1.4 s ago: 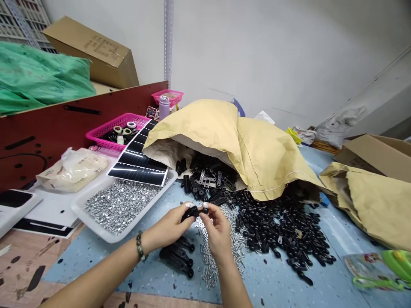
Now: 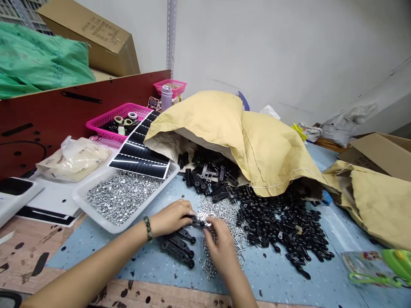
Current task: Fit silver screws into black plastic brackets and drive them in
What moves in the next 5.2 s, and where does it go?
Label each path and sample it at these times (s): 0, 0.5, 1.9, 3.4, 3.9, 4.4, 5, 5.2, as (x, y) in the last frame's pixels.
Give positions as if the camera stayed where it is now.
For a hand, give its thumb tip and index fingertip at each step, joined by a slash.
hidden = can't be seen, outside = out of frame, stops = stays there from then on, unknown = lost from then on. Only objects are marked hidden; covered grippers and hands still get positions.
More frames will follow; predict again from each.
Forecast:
black plastic bracket: (192, 222) (186, 229) stops
black plastic bracket: hidden hidden (210, 201) (194, 211) (191, 203) (191, 218) (193, 216) (191, 219)
small black plastic eyelet piece: (202, 224) (192, 233) stops
small black plastic eyelet piece: hidden hidden (239, 191) (204, 210) (202, 203) (196, 219) stops
left hand: (193, 220)/(197, 221) (190, 227)/(195, 231) (214, 204)/(213, 204) (196, 213)/(190, 217) (193, 205)/(195, 206) (193, 217)/(197, 223) (192, 214)/(198, 218) (192, 216)/(197, 219)
right hand: (207, 228)/(202, 221) (200, 241)/(191, 237) (241, 193)/(237, 191) (205, 217)/(207, 210) (202, 222)/(202, 220) (201, 227)/(195, 223) stops

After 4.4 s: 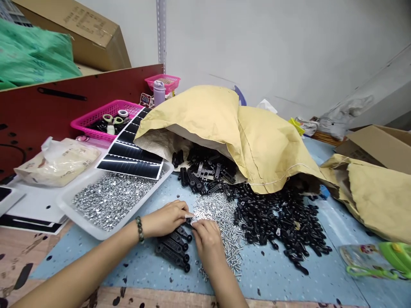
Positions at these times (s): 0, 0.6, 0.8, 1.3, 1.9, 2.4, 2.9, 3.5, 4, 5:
black plastic bracket: (186, 220) (188, 218) (185, 221) (184, 222) (184, 222) (182, 229) (181, 233) stops
small black plastic eyelet piece: (191, 221) (192, 220) (190, 223) (189, 222) hidden hidden hidden hidden hidden (191, 239)
left hand: (189, 218)/(193, 224) (188, 215)/(194, 219) (187, 217)/(193, 220) (187, 219)/(193, 221) (187, 218)/(193, 221) (183, 221)/(188, 223) (212, 237)/(221, 231) (216, 242)/(217, 246) (221, 227)/(225, 226) (177, 220)/(183, 219)
right hand: (197, 228)/(191, 224) (198, 227)/(192, 225) (196, 228)/(190, 227) (196, 231)/(190, 231) (195, 232)/(189, 231) (195, 234)/(191, 232) (220, 241)/(214, 237) (218, 253)/(206, 246) (234, 248)/(227, 237) (228, 231)/(223, 228)

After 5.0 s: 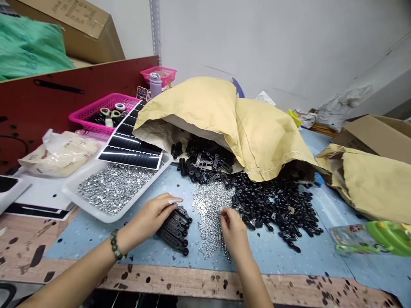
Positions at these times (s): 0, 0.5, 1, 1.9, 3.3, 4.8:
left hand: (177, 205)/(183, 204) (186, 209)/(188, 212) (180, 211)/(182, 212) (190, 184)/(191, 183) (173, 233)/(179, 241) (178, 244)/(182, 205)
right hand: (225, 215)/(220, 213) (223, 215)/(217, 213) (189, 212)/(184, 213) (197, 208)/(192, 213) (201, 224)/(197, 227) unknown

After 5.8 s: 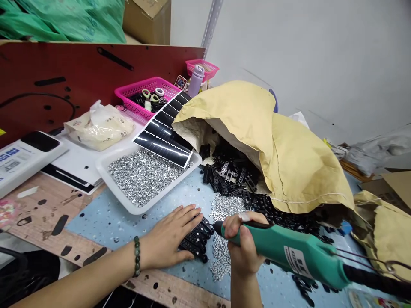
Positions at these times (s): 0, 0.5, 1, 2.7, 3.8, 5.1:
green electric screwdriver: (292, 252) (291, 264) (289, 284) (276, 284) outside outside
right hand: (243, 224)/(243, 220) (242, 235)/(241, 229) (238, 245)/(236, 237) (228, 248)/(227, 239) (234, 283)/(232, 271) outside/(276, 288)

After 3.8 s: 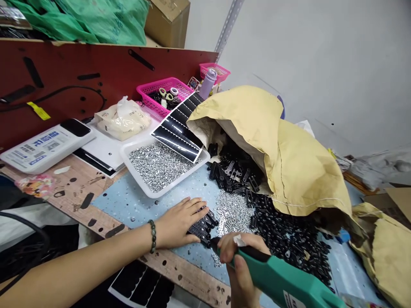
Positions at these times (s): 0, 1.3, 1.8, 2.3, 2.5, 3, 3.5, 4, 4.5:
green electric screwdriver: (283, 281) (303, 303) outside hidden hidden hidden hidden hidden hidden
sheet of black adhesive strips: (145, 287) (145, 287) (145, 287) (153, 300) (158, 287) outside outside outside (143, 297)
left hand: (199, 242)/(211, 209) (200, 241)/(211, 212) (195, 252)/(207, 217) (135, 287)/(137, 256) (152, 307)/(161, 289) (191, 302)/(193, 289) outside/(193, 285) (181, 306)/(178, 287) outside
right hand: (239, 254)/(238, 246) (275, 277)/(275, 259) outside outside outside outside unknown

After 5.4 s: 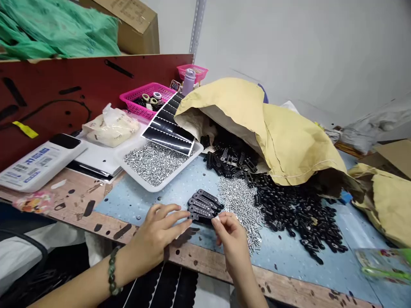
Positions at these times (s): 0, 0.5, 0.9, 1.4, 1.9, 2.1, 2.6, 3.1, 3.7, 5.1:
left hand: (173, 228)/(193, 223) (176, 221)/(198, 220) (182, 220)/(201, 216) (186, 219)/(199, 212) (171, 219)/(196, 209) (171, 220)/(196, 211) (179, 216)/(201, 207) (182, 211)/(195, 197) (175, 220)/(198, 204) (188, 211)/(202, 199)
right hand: (214, 219)/(215, 232) (208, 213)/(210, 226) (208, 217)/(216, 225) (203, 219)/(201, 206) (206, 207)/(205, 209) (204, 208)/(203, 211) (205, 209)/(208, 209) (209, 202)/(210, 203) (203, 196)/(205, 200) (212, 195)/(211, 198)

